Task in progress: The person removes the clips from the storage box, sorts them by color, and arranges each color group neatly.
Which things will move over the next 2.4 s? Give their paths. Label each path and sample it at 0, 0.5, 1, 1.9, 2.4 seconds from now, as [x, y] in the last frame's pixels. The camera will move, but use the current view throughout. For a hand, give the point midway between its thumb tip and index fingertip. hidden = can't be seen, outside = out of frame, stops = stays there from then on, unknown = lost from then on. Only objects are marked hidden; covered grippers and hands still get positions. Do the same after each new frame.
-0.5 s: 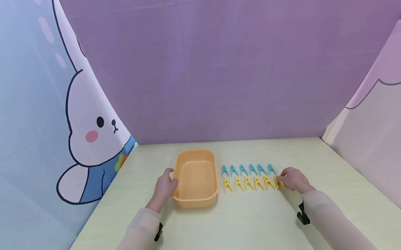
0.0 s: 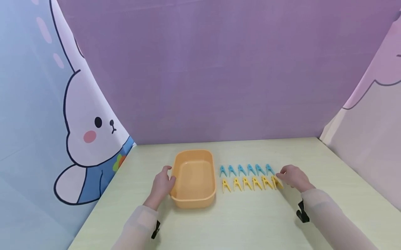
left hand: [171, 172] [172, 167] [175, 163] [182, 158] unknown
right hand: [279, 178] [279, 171] [277, 167] [271, 162] unknown

